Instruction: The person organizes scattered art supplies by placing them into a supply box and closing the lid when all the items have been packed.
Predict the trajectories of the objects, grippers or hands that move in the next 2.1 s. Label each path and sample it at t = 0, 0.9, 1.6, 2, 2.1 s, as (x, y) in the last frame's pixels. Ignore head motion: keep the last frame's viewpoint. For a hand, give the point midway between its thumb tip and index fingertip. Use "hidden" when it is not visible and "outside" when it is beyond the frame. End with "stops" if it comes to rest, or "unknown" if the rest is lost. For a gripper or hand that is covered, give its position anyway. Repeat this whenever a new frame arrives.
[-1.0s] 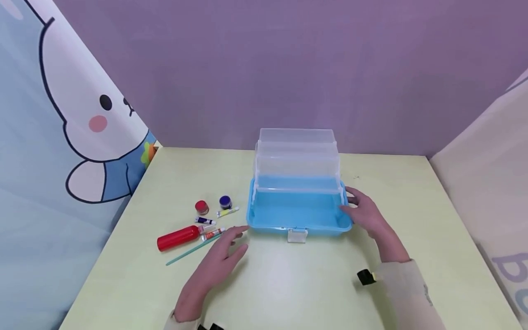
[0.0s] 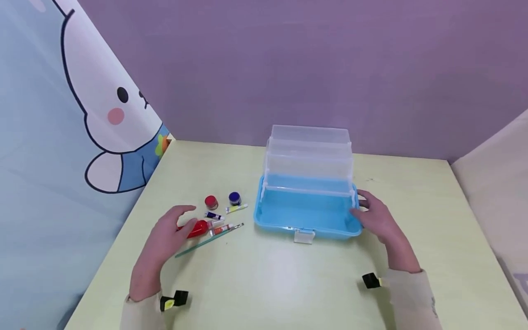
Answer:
red squeeze bottle: (196, 229) (195, 229) (205, 216) (239, 195) (248, 192)
left hand: (194, 216) (193, 234) (201, 222) (236, 203) (244, 199)

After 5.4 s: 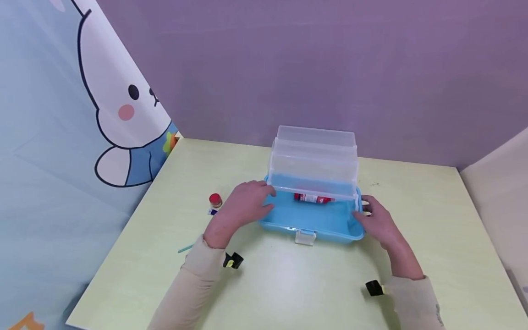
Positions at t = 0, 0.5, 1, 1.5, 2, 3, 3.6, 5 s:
dark blue paint tube: (214, 213) (214, 213) (214, 213) (217, 213) (217, 213) (212, 210) (236, 195) (285, 177)
left hand: (272, 202) (239, 203) (212, 208) (210, 214) (210, 219) (207, 215) (233, 199) (279, 178)

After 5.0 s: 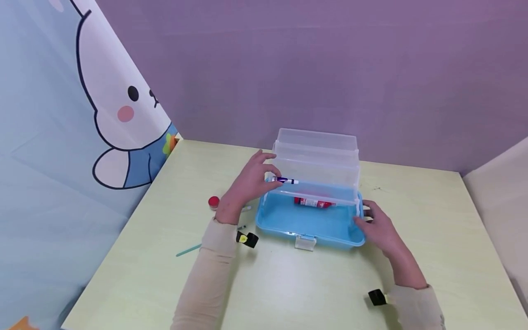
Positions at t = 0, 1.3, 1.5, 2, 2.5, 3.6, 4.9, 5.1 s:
dark blue paint tube: (285, 181) (304, 170) stops
yellow paint tube: (246, 209) (246, 209) (246, 209) (246, 209) (246, 209) (239, 210) (244, 201) (252, 195)
left hand: (279, 181) (263, 186) (257, 187) (242, 196) (231, 206) (232, 214) (238, 203) (244, 196)

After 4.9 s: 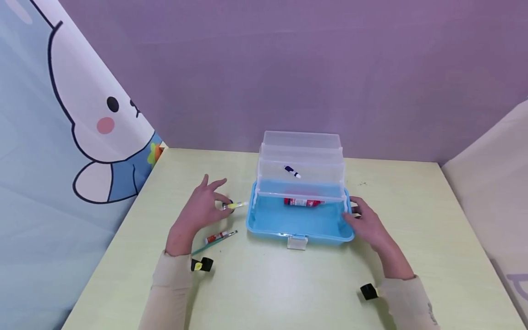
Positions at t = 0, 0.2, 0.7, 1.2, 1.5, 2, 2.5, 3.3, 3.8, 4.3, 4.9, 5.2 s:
yellow paint tube: (234, 205) (241, 199) (260, 186) (276, 178) (282, 176) (286, 184) (294, 177) stops
left hand: (228, 208) (234, 201) (253, 187) (269, 179) (275, 177) (281, 175) (279, 175) (252, 193) (224, 215) (213, 229) (209, 236) (209, 237)

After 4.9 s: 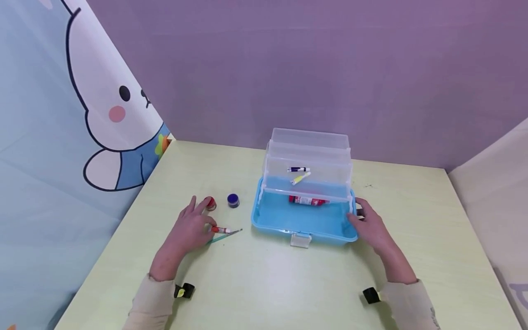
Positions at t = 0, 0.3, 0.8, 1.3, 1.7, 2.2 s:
orange-red paint tube: (219, 230) (219, 228) (219, 226) (220, 225) (229, 212) (255, 193)
left hand: (212, 231) (213, 231) (215, 232) (215, 230) (225, 216) (248, 194)

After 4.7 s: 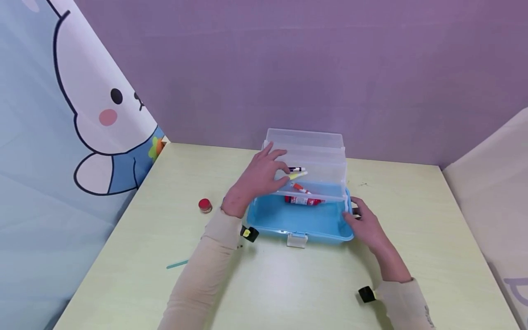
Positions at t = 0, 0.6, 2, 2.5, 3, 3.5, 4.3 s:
small paint pot with red lid: (205, 205) (205, 205) (204, 204) (204, 204) (204, 201) (213, 185) (247, 158)
left hand: (286, 177) (261, 181) (201, 204) (204, 208) (204, 204) (214, 188) (247, 161)

